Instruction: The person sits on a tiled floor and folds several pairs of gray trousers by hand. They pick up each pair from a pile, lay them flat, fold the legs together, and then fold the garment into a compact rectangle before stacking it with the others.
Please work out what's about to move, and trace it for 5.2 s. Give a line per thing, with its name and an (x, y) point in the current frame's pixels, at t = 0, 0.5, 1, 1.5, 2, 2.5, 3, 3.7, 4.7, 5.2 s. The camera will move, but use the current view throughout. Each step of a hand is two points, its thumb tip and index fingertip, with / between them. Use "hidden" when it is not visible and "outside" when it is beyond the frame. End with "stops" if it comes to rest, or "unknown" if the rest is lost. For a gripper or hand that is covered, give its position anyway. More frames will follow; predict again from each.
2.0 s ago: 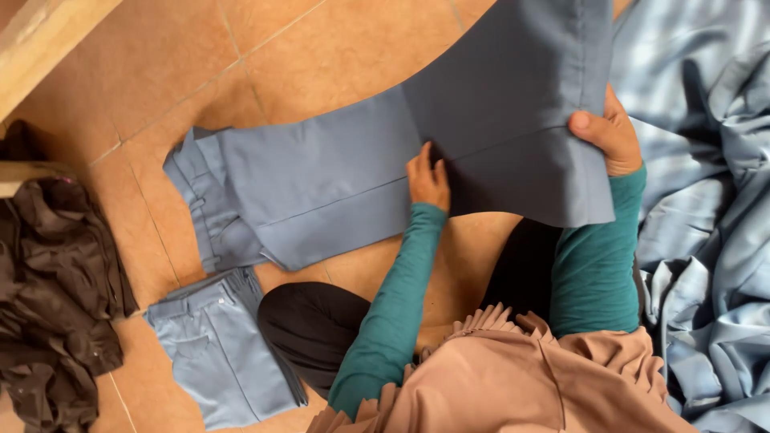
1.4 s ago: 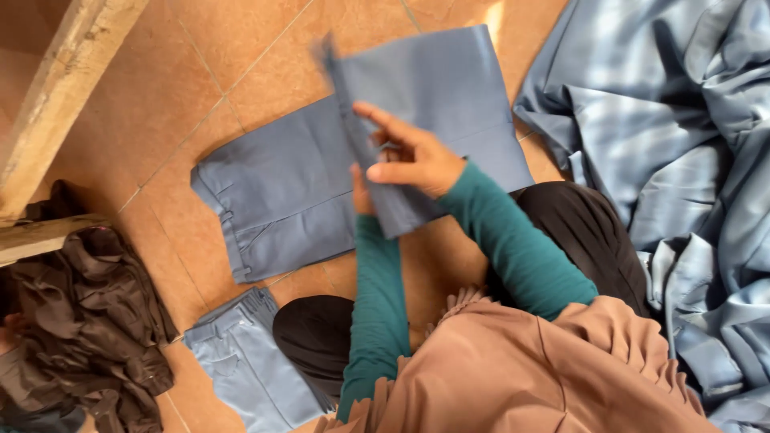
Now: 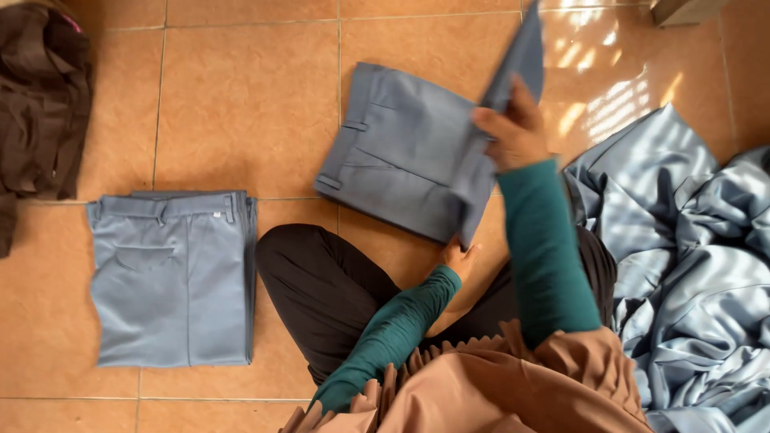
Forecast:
gray trousers: (427, 154) (437, 158) (446, 162) (385, 163) (447, 174) (432, 189) (286, 199) (168, 273) (163, 284) (163, 284)
left hand: (476, 245)/(464, 227) (461, 249)/(456, 254) (387, 195)/(368, 206) (398, 153)/(370, 148) (435, 218)/(432, 252) (419, 219)/(398, 226) (228, 232)/(205, 223) (174, 330)/(165, 351) (220, 270)/(187, 263) (232, 240)/(198, 229)
right hand: (475, 118)/(494, 79) (446, 222)/(456, 190) (435, 255)/(451, 208) (416, 248)/(414, 219) (452, 231)/(449, 233) (479, 222)/(477, 215) (373, 120)/(378, 107) (240, 225)/(254, 197) (219, 261)/(193, 237) (238, 230)/(221, 200)

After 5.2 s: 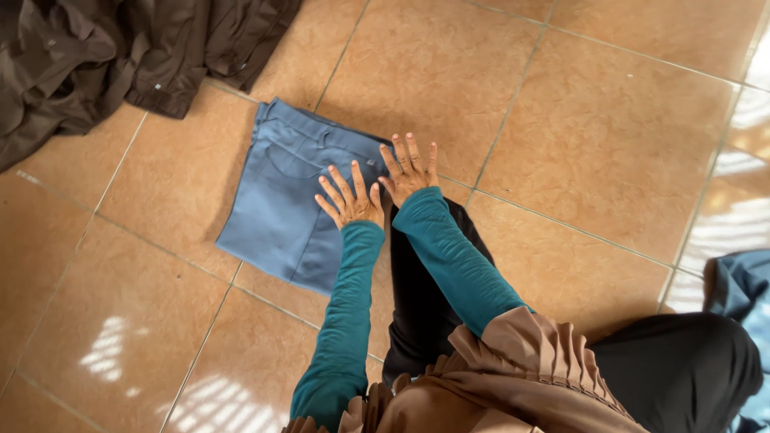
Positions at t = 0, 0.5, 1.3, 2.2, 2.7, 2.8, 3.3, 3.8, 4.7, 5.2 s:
gray trousers: hidden hidden hidden outside outside outside outside outside outside (665, 239)
left hand: (376, 187)/(354, 164) (504, 180)/(495, 151) outside outside outside outside outside outside (724, 119)/(712, 124) (467, 133)/(474, 127)
right hand: (380, 180)/(381, 147) (509, 180)/(532, 152) outside outside outside outside outside outside outside (626, 251)/(631, 245)

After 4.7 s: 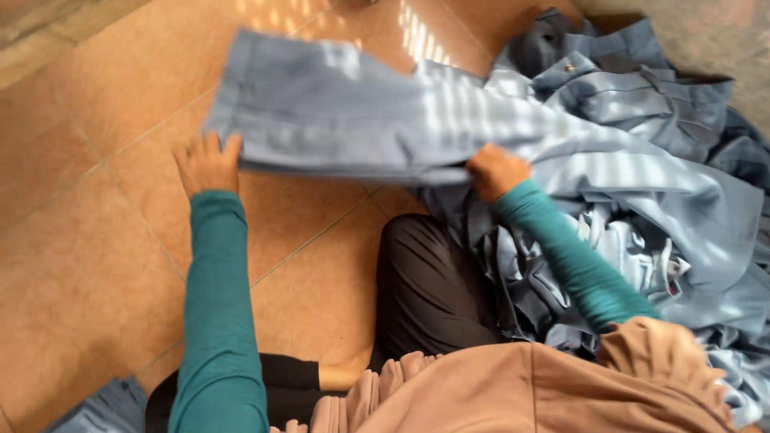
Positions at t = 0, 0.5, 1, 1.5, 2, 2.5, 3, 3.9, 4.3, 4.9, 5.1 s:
gray trousers: (463, 132) (354, 184) (241, 238) (161, 270) (122, 272) (180, 272) (172, 280) (169, 284) (226, 250) (206, 252) (199, 254)
left hand: (232, 139)/(234, 146) (163, 289)/(163, 278) (234, 299)/(220, 265) (136, 314)/(137, 299) (68, 385)/(60, 357) (199, 316)/(201, 309) (255, 302)/(251, 299) (244, 294)/(229, 283) (329, 252)/(317, 234) (213, 279)/(240, 282) (236, 278)/(240, 282)
right hand: (477, 177)/(479, 169) (353, 212)/(354, 202) (245, 274)/(243, 272) (361, 212)/(366, 201) (342, 184)/(343, 194) (382, 179)/(386, 164) (360, 194)/(377, 174) (330, 193)/(341, 182) (379, 145)/(372, 124) (252, 250)/(247, 226) (336, 210)/(339, 190)

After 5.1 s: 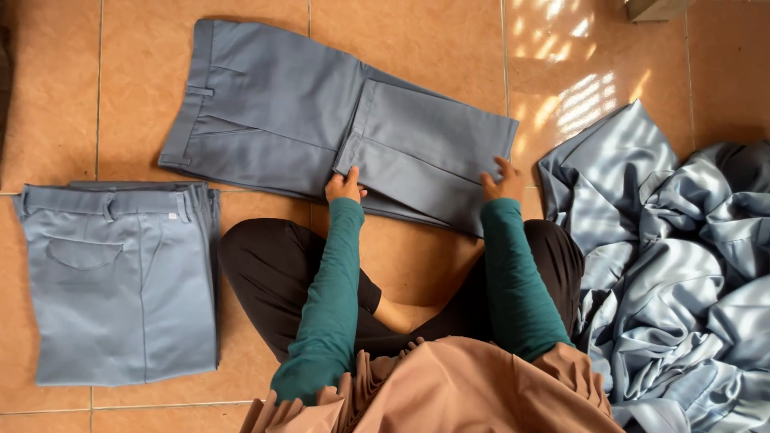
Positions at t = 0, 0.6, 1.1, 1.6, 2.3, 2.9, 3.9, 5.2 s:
gray trousers: (343, 126) (365, 130) (403, 147) (415, 149) (405, 173) (345, 106) (442, 122) (422, 145)
left hand: (356, 169)/(353, 175) (374, 203)/(370, 174) (463, 252)/(446, 243) (415, 227)/(415, 225) (353, 198)/(345, 196) (427, 87)/(399, 63) (351, 139)/(348, 135) (332, 170)/(328, 152)
right hand: (480, 174)/(495, 159) (528, 170)/(536, 155) (423, 124)/(447, 87) (420, 207)/(433, 180) (422, 253)/(415, 201) (406, 232)/(412, 207) (480, 201)/(486, 205) (460, 231)/(478, 204)

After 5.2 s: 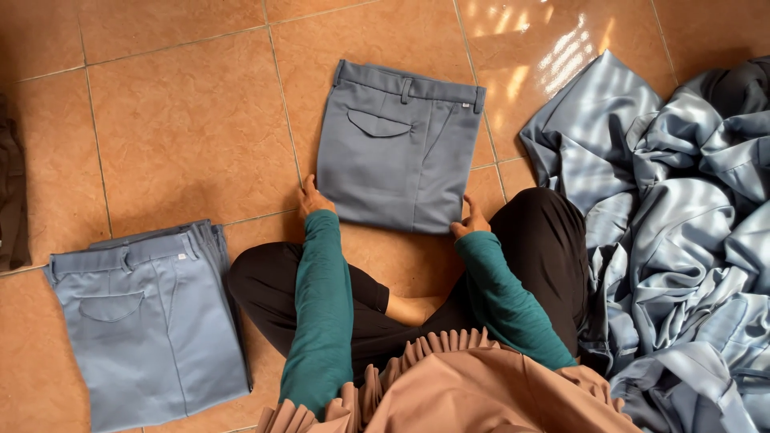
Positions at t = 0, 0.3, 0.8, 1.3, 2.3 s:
gray trousers: (397, 149) (398, 153) (385, 182) (219, 242) (164, 334)
left hand: (317, 191)/(310, 175) (354, 207)/(330, 217) (373, 219)/(352, 222) (156, 312)/(135, 305) (203, 394)/(170, 430)
right hand: (451, 224)/(463, 194) (448, 226)/(463, 197) (464, 188)/(462, 188) (271, 141)/(272, 123) (209, 264)/(223, 231)

